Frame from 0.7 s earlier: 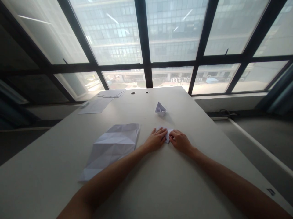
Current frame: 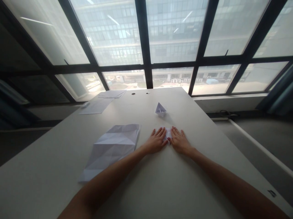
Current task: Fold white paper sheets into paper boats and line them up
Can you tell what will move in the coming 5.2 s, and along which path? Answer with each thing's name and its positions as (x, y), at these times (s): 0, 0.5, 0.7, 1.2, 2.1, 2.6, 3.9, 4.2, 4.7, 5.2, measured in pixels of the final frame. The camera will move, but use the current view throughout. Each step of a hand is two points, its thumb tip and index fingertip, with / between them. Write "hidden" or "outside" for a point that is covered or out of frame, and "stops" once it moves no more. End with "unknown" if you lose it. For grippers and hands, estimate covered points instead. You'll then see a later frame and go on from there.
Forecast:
left hand: (168, 140)/(168, 130) (169, 143)/(171, 132) (169, 143)/(171, 133) (169, 143)/(171, 132) (165, 132)/(163, 132) (164, 131)/(165, 130) (164, 132)/(165, 125) (162, 134)/(165, 128) (168, 142)/(169, 130) (168, 142)/(168, 130)
right hand: (169, 137)/(171, 129) (169, 138)/(170, 132) (169, 138)/(173, 132) (173, 134)/(175, 132) (171, 135)/(171, 134) (173, 133)/(172, 135) (172, 133)/(170, 130) (173, 134)/(171, 132) (166, 141)/(165, 132) (164, 142)/(165, 131)

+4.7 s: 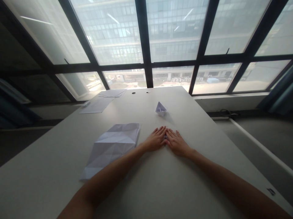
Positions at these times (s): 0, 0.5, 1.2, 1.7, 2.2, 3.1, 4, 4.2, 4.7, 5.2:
right hand: (166, 141)/(165, 132) (164, 141)/(164, 130) (173, 135)/(172, 129) (171, 134)/(168, 127) (170, 135)/(169, 129) (169, 137)/(166, 129) (170, 135)/(170, 129) (176, 133)/(174, 127) (170, 136)/(168, 130) (172, 135)/(169, 131)

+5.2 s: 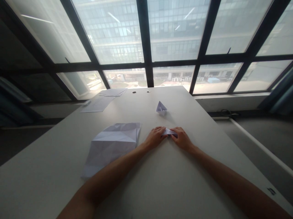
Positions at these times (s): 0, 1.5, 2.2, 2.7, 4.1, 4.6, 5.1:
folded white paper boat: (168, 132) (166, 135) (168, 131) (167, 135) (167, 138) (166, 139) (167, 133)
left hand: (168, 136)/(167, 130) (166, 132)/(167, 128) (168, 138)/(166, 125) (168, 136)/(163, 140) (166, 132)/(161, 139) (165, 131)/(160, 139) (163, 126)/(161, 135)
right hand: (172, 135)/(169, 130) (166, 141)/(164, 131) (169, 136)/(168, 130) (168, 134)/(170, 138) (171, 131)/(175, 137) (171, 133)/(175, 139) (174, 129)/(175, 135)

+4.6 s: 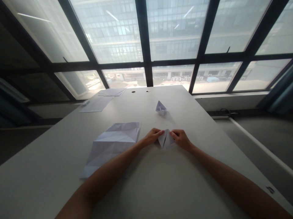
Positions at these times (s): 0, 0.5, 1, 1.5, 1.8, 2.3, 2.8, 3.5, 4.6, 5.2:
folded white paper boat: (166, 139) (167, 133) (167, 133) (167, 128) (168, 124) (161, 126) (164, 132) (164, 138) (158, 130) (158, 125)
left hand: (165, 131)/(160, 138) (162, 126)/(160, 135) (164, 128)/(165, 129) (159, 124)/(157, 127) (155, 121)/(154, 123) (158, 123)/(157, 120) (167, 133)/(166, 127) (161, 124)/(162, 126) (150, 118)/(152, 118) (162, 126)/(163, 126)
right hand: (170, 132)/(175, 138) (173, 128)/(175, 135) (174, 128)/(173, 133) (179, 124)/(178, 126) (181, 123)/(180, 124) (173, 129)/(174, 131) (167, 134)/(171, 140) (167, 138)/(172, 141) (165, 137)/(167, 142) (166, 133)/(167, 139)

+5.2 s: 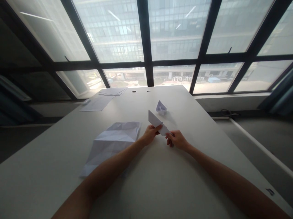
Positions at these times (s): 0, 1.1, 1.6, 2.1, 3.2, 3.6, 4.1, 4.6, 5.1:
folded white paper boat: (158, 125) (160, 126) (165, 129) (165, 134) (168, 134) (168, 134) (170, 132) (175, 113) (173, 108)
left hand: (162, 126)/(163, 126) (161, 126)/(163, 127) (167, 130)/(168, 124) (165, 132)/(167, 131) (165, 133)/(166, 133) (166, 131)/(168, 128) (158, 125)/(160, 121) (159, 125)/(160, 122) (159, 128)/(161, 123)
right hand: (166, 133)/(167, 139) (170, 132)/(171, 138) (166, 137)/(171, 140) (169, 134)/(169, 136) (172, 131)/(173, 130) (171, 131)/(171, 130) (176, 132)/(176, 131) (179, 114)/(181, 113) (179, 107)/(180, 109)

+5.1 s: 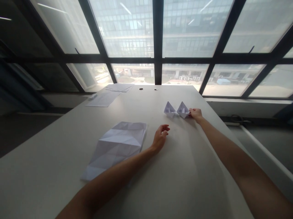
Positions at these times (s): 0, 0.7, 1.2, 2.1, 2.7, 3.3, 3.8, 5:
creased white paper sheet: (119, 147) (119, 147) (116, 154) (127, 161) (182, 152) (180, 154) (181, 155) (182, 154)
creased white paper sheet: hidden hidden hidden (119, 185) (118, 154) (110, 154) stops
left hand: (167, 131)/(169, 126) (158, 132)/(159, 129) (143, 139)/(140, 132) (138, 127)/(141, 134) (143, 142)/(145, 133) (178, 147)/(176, 132) (175, 151)/(174, 135) (175, 151)/(174, 134)
right hand: (188, 109)/(189, 111) (191, 123)/(189, 124) (191, 124)/(188, 124) (142, 141)/(139, 138) (191, 139)/(190, 133) (176, 137)/(173, 129) (187, 136)/(188, 128) (181, 142)/(180, 133)

